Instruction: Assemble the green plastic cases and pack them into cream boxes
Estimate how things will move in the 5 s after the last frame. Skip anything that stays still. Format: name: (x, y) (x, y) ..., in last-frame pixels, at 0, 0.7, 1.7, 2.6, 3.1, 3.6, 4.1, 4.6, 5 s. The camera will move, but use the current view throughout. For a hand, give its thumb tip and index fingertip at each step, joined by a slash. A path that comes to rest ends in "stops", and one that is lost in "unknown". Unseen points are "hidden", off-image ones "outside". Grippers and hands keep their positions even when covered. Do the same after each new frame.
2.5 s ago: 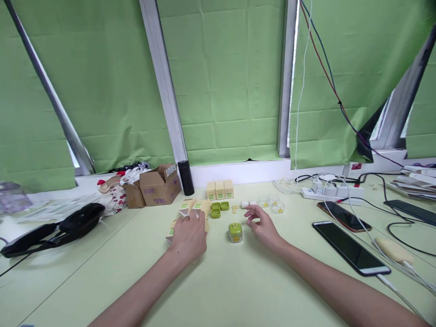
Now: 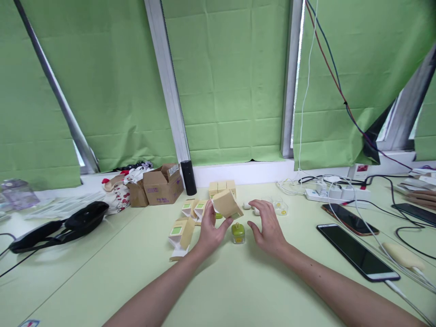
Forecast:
cream cardboard box with green label: (227, 204) (232, 213) (238, 216) (238, 217) (239, 217) (241, 214) (240, 214) (237, 212) (237, 212)
left hand: (231, 216)/(222, 201) (226, 207)/(219, 204) (236, 223)/(234, 208) (237, 221)/(235, 210) (238, 221)/(236, 211) (239, 226)/(237, 205) (242, 230)/(235, 204) (236, 222)/(232, 206) (235, 221)/(232, 207)

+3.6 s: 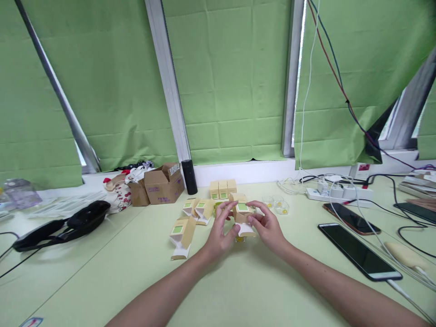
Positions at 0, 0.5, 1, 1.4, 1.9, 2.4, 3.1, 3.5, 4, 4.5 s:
cream cardboard box with green label: (242, 213) (241, 213) (238, 211) (238, 211) (237, 211) (238, 210) (238, 209) (238, 209) (238, 209) (238, 200)
right hand: (248, 216)/(247, 206) (247, 217)/(246, 206) (249, 220)/(244, 208) (249, 222)/(243, 209) (247, 225)/(243, 211) (246, 222)/(243, 210) (246, 221)/(243, 210) (246, 221)/(243, 212) (246, 220)/(243, 210) (243, 228)/(238, 211)

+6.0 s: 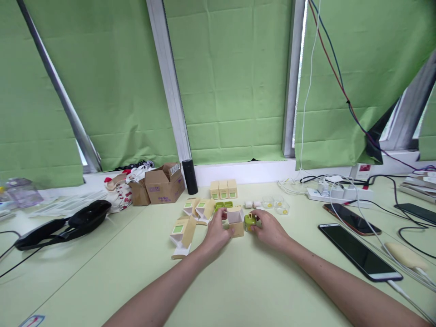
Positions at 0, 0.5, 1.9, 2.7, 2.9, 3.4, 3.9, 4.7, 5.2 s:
cream cardboard box with green label: (235, 225) (236, 226) (242, 232) (243, 236) stops
assembled green and clear plastic case: (250, 222) (250, 221) (250, 204) (244, 218) (243, 221) (242, 225) (242, 228) stops
left hand: (234, 228)/(230, 212) (230, 213)/(229, 210) (231, 229)/(235, 211) (231, 227)/(236, 213) (231, 227)/(236, 213) (231, 228)/(236, 213) (232, 228)/(237, 214) (231, 222)/(236, 213) (235, 219)/(235, 213)
right hand: (254, 227)/(250, 218) (254, 227)/(250, 218) (255, 209)/(254, 198) (251, 223)/(245, 212) (250, 227)/(244, 218) (247, 224)/(244, 225) (244, 223)/(242, 227) (253, 214)/(247, 216) (254, 214)/(251, 210)

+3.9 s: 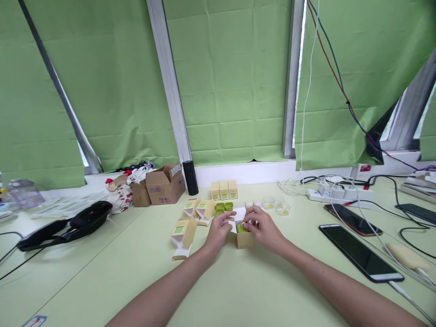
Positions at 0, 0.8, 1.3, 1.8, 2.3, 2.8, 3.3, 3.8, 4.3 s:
left hand: (232, 228)/(237, 214) (232, 223)/(237, 214) (235, 220)/(236, 214) (242, 221)/(236, 215) stops
right hand: (244, 224)/(243, 228) (254, 215)/(247, 217) (254, 215)/(252, 210) (254, 218)/(252, 210) (255, 220)/(254, 212) (249, 220)/(253, 212) (245, 223)/(252, 211) stops

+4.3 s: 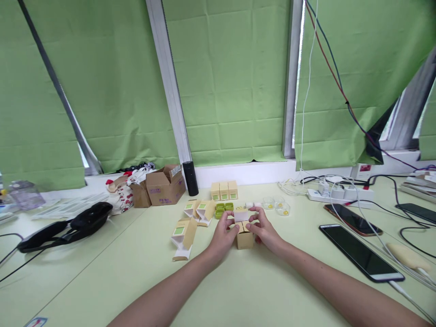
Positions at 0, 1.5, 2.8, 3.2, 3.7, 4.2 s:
left hand: (243, 225)/(237, 217) (240, 220)/(238, 221) (242, 228)/(239, 222) (242, 230)/(239, 222) (234, 220)/(232, 217) (232, 222)/(232, 216)
right hand: (245, 224)/(250, 212) (249, 229)/(249, 228) (250, 225)/(248, 218) (249, 227)/(247, 218) (254, 229)/(248, 213) (253, 234)/(246, 215)

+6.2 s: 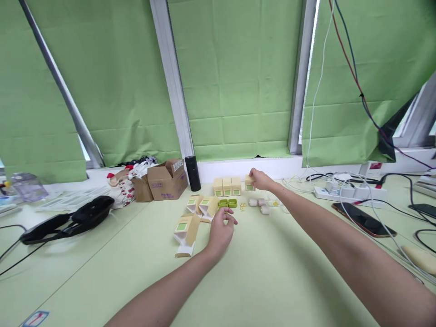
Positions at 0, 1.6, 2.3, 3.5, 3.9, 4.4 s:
green plastic case shell: hidden hidden hidden (227, 213) (235, 214) (248, 216)
left hand: (232, 219)/(233, 215) (235, 224)/(237, 218) (233, 223)/(239, 221) (223, 218)/(225, 223) (231, 217)/(233, 226) (243, 223)/(248, 222)

